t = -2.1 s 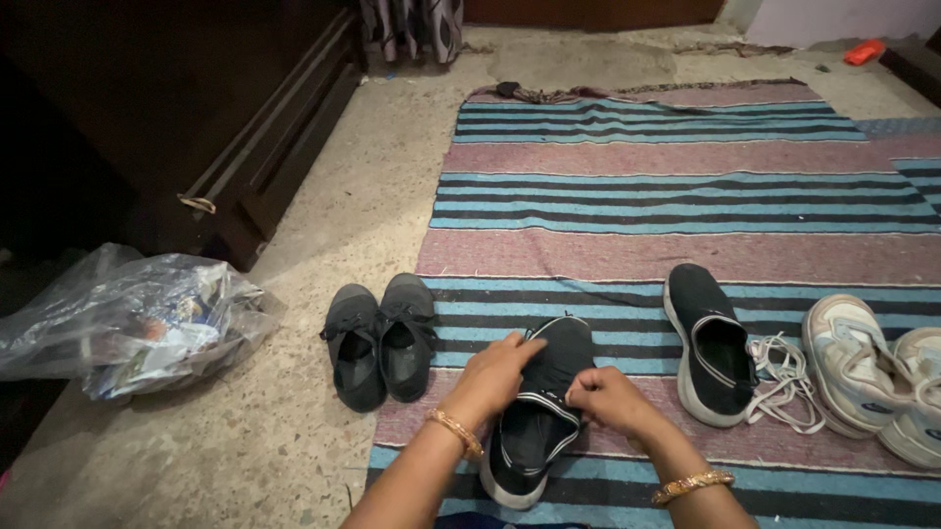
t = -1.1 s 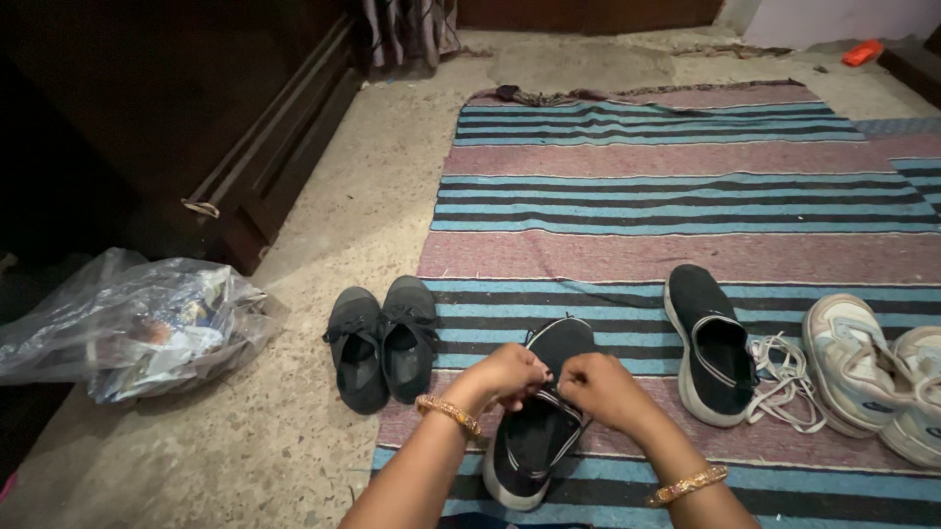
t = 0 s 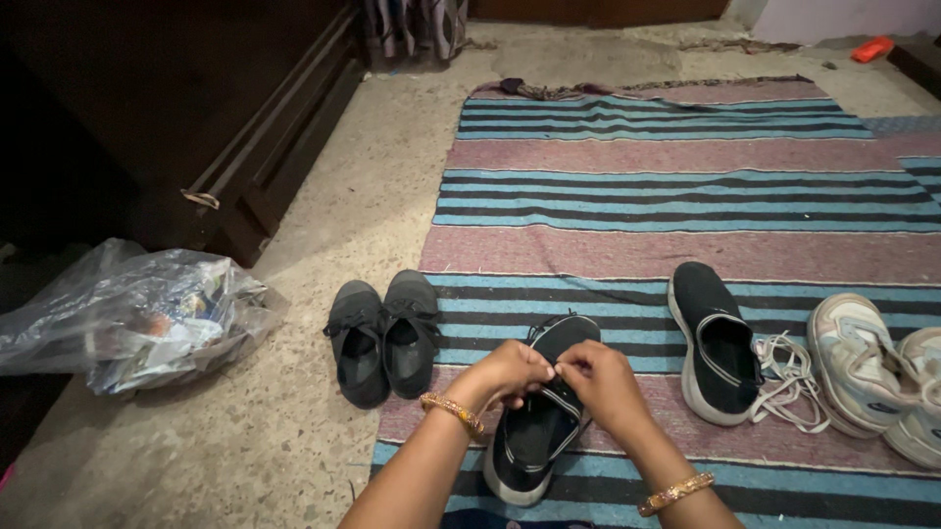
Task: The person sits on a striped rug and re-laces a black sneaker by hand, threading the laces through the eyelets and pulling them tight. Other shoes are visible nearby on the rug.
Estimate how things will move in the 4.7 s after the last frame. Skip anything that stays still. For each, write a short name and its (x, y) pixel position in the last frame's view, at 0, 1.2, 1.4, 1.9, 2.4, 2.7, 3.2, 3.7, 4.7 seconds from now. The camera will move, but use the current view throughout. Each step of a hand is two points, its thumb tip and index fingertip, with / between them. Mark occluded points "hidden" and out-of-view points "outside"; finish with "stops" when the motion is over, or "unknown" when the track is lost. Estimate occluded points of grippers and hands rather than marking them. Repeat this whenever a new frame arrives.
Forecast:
left hand: (552, 372)/(546, 384) (549, 374)/(550, 385) (551, 372)/(551, 384) (558, 388)/(545, 394) (553, 371)/(554, 373) (557, 379)/(560, 373) (556, 367)/(551, 364) stops
right hand: (560, 367)/(561, 362) (556, 402)/(563, 403) (558, 383)/(562, 380) (561, 375)/(561, 379) (568, 366)/(564, 375) (574, 371)/(567, 373) (561, 383)/(552, 381) (560, 371)/(561, 361) (582, 391)/(592, 396)

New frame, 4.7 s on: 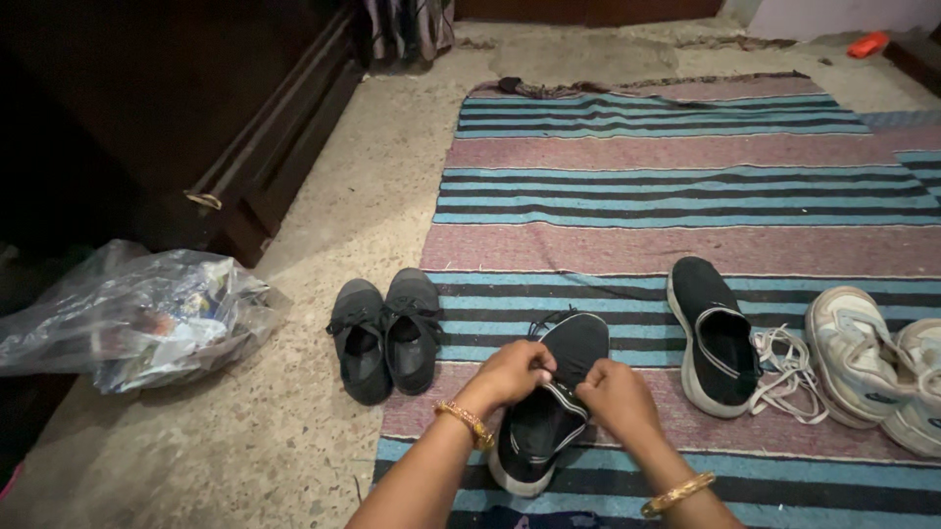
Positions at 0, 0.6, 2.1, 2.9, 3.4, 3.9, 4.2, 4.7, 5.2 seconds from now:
black sneaker with white sole: (548, 404) (520, 337) (485, 297) stops
black sneaker with white sole: (713, 335) (713, 335) (713, 335) (713, 335) (713, 335) (713, 335) (614, 387) (609, 375) (607, 340)
black shoelace: hidden (604, 378) (626, 323) (875, 364) (716, 410) (746, 426) (699, 442) (684, 456) (666, 453)
black shoelace: hidden (572, 343) (558, 328) (494, 384) (471, 398) stops
left hand: (548, 378)/(549, 366) (470, 313)/(489, 287) (564, 371)/(563, 373) (425, 351)/(424, 338) (599, 375)/(602, 346) (661, 452)/(643, 437) (627, 371)/(611, 369) (602, 355)/(618, 350) (585, 325)/(609, 324)
right hand: (583, 389)/(592, 394) (611, 391)/(619, 390) (707, 284)/(694, 288) outside (737, 300)/(736, 309) (720, 319)/(718, 328) (681, 346)/(680, 354) (655, 360)/(654, 366) (642, 331)/(644, 337)

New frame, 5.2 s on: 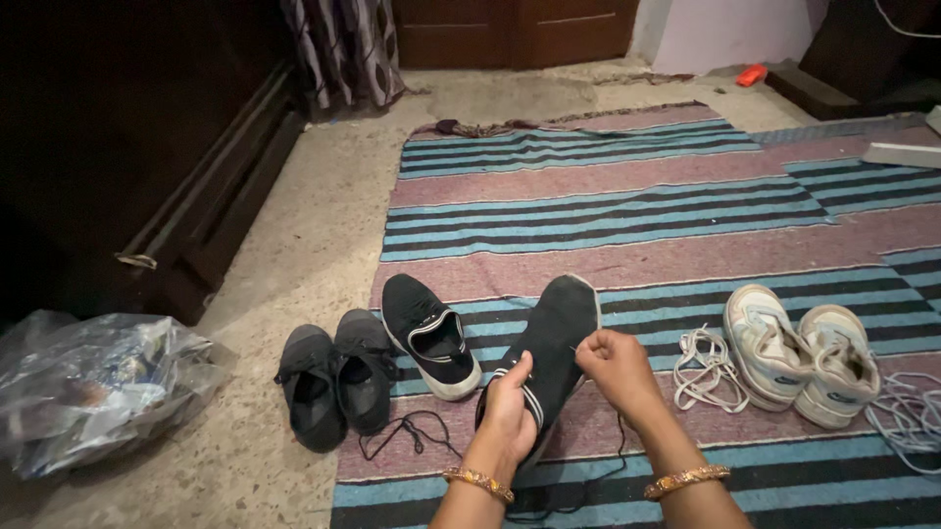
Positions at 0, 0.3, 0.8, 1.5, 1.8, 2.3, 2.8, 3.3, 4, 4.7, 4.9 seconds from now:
black sneaker with white sole: (547, 364) (545, 361) (545, 360) (529, 335) (524, 334) (518, 331) (519, 336) (514, 334) (511, 324) (499, 314) (498, 311)
black shoelace: (615, 467) (615, 466) (592, 484) (579, 481) (577, 479) (573, 486) (569, 488) (570, 481) (565, 480) (559, 444) (555, 435)
left hand: (527, 352)/(550, 348) (527, 350)/(547, 344) (526, 351)/(549, 343) (523, 352)/(530, 336) (514, 342)/(530, 340) (517, 332)/(526, 334) (529, 333)/(535, 339) (533, 330)/(532, 318) (536, 323)/(535, 312) (540, 317)/(537, 306) (538, 315)/(537, 310)
right hand: (581, 352)/(583, 357) (581, 352)/(582, 357) (572, 348)/(568, 350) (554, 345)/(555, 341) (546, 347)/(550, 342) (538, 351)/(542, 348) (546, 350)/(548, 350) (542, 343)/(541, 348) (551, 339)/(549, 339) (554, 331)/(548, 333) (561, 320)/(549, 327)

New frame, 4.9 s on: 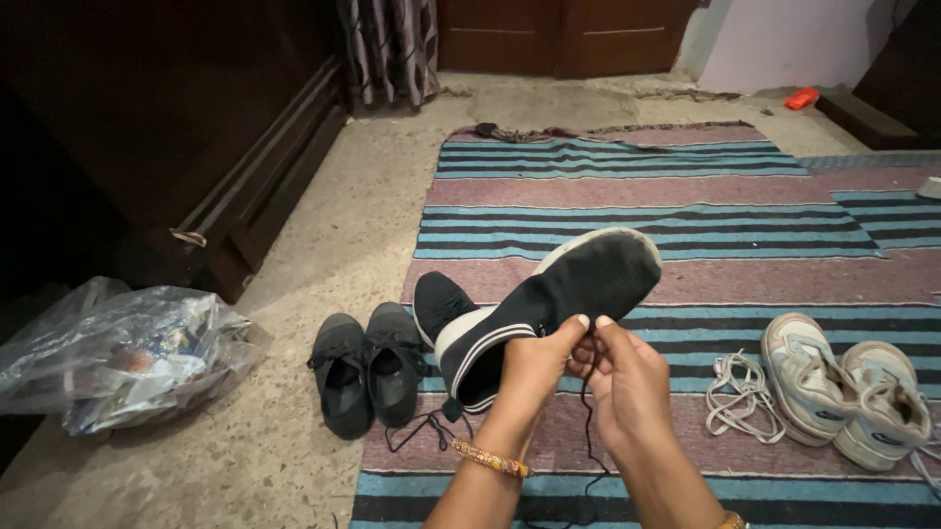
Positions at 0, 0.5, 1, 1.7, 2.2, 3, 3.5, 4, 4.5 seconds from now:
black sneaker with white sole: (547, 310) (552, 318) (555, 318) (554, 311) (553, 323) (544, 312) (548, 306) (483, 323) (506, 326)
black shoelace: (590, 441) (580, 442) (584, 441) (584, 436) (594, 435) (591, 438) (594, 403) (662, 285) (819, 285)
left hand: (581, 319)/(579, 314) (593, 328)/(590, 348) (594, 333)/(595, 344) (584, 327)/(588, 323) (592, 335)/(595, 349) (593, 330)/(576, 335) (576, 322)/(564, 305) (512, 323)/(504, 327) (534, 332)/(529, 317)
right hand: (604, 325)/(591, 332) (613, 331)/(607, 335) (614, 328)/(608, 332) (607, 331)/(602, 334) (608, 340)/(612, 341) (601, 330)/(606, 322) (654, 306)/(654, 301) outside outside

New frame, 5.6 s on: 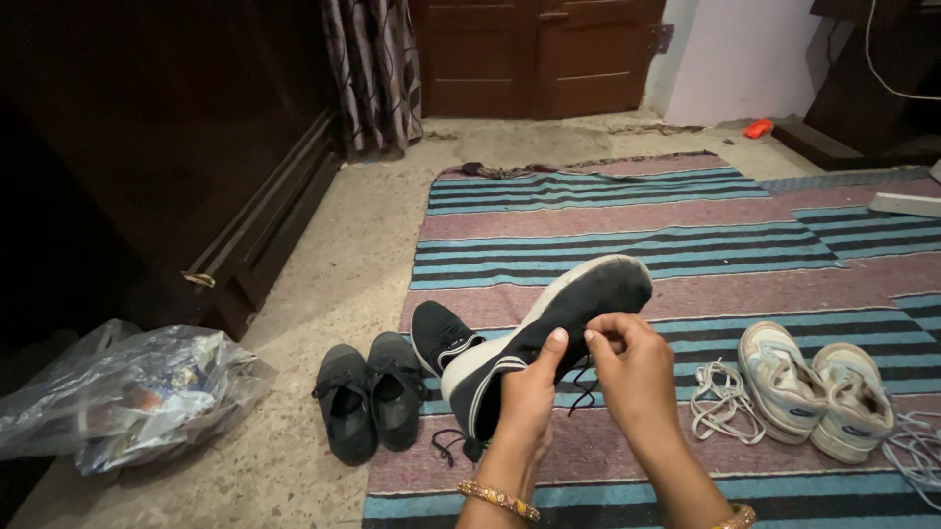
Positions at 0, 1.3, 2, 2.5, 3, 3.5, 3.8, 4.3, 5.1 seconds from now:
black shoelace: (582, 389) (582, 391) (583, 384) (595, 372) (588, 376) (589, 377) hidden hidden hidden
left hand: (559, 335)/(566, 320) (571, 342)/(568, 328) (571, 346)/(570, 340) (589, 348)/(589, 337) (578, 338)/(580, 319) (581, 336)/(587, 318) (589, 345)/(590, 327) (595, 360)/(599, 332) (554, 318)/(566, 310)
right hand: (590, 333)/(593, 330) (592, 337)/(594, 330) (584, 330)/(588, 329) (605, 325)/(612, 328) (599, 323)/(613, 322) (598, 324)/(614, 321) (601, 318)/(620, 314) (603, 311)/(624, 308) (578, 335)/(588, 345)

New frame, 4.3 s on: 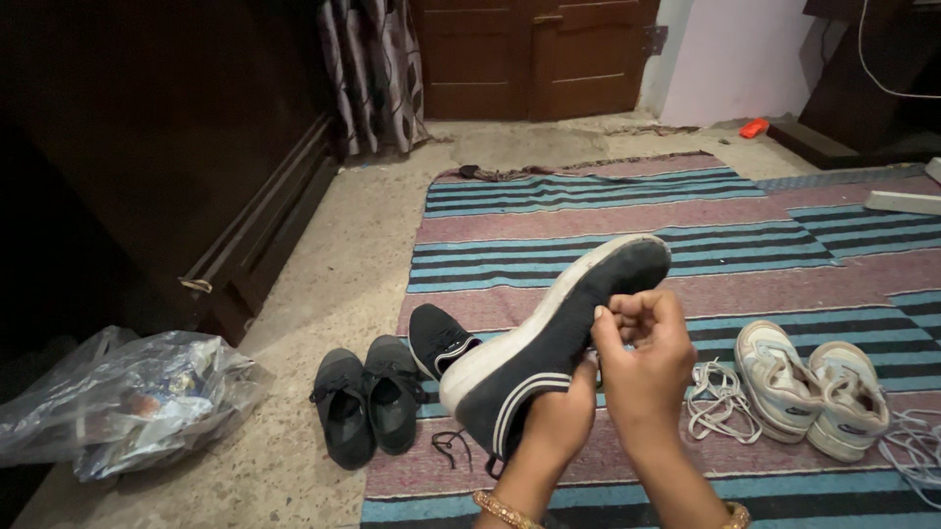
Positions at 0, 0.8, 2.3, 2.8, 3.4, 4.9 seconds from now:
black sneaker with white sole: (548, 338) (535, 340) (519, 347) (518, 347) (521, 341) (516, 334)
left hand: (592, 360)/(595, 331) (550, 318)/(562, 310) (571, 331)/(573, 324) (573, 331)/(573, 325) (575, 331)/(577, 316) (576, 323)/(567, 317)
right hand: (599, 310)/(620, 307) (574, 335)/(584, 344) (589, 328)/(584, 325) (588, 330)/(585, 327) (594, 328)/(595, 318) (602, 320)/(602, 316)

